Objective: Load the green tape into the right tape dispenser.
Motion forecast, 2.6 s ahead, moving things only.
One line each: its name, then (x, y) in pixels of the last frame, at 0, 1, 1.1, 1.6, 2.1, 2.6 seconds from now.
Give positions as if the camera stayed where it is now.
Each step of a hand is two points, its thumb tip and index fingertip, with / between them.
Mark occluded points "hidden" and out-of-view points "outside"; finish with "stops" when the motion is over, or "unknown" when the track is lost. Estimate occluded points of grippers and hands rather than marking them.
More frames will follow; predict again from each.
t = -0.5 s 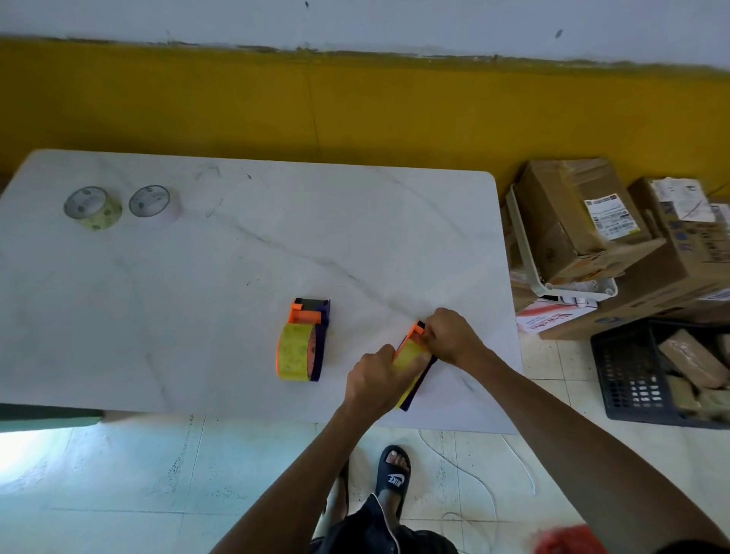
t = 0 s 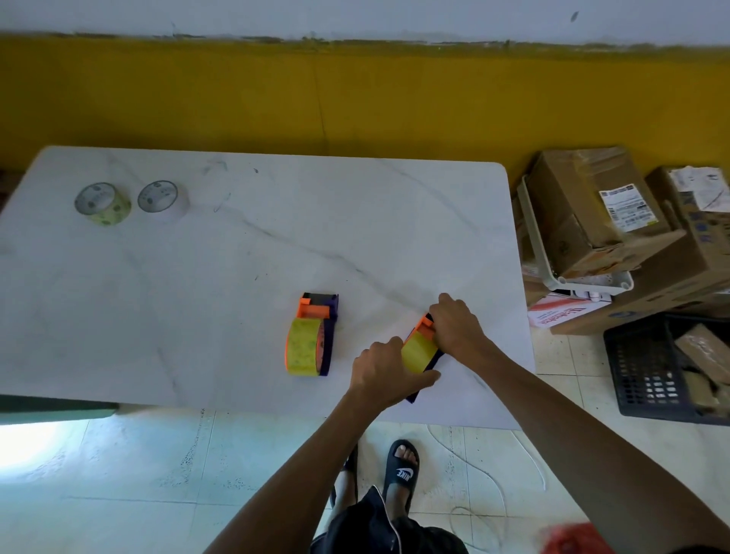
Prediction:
orange and blue tape dispenser with yellow-green tape: (419, 354) (399, 371) (393, 372) (383, 365) (384, 331) (391, 331)
left hand: (437, 370)/(400, 358) (384, 410)/(371, 390) (379, 415)/(366, 396) (385, 400)/(364, 390) (409, 320)/(384, 334) (412, 333)/(387, 341)
right hand: (438, 323)/(438, 323) (462, 319)/(464, 326) (447, 334)/(448, 336) (418, 378)/(399, 380) (421, 318)/(381, 350) (431, 354)/(400, 401)

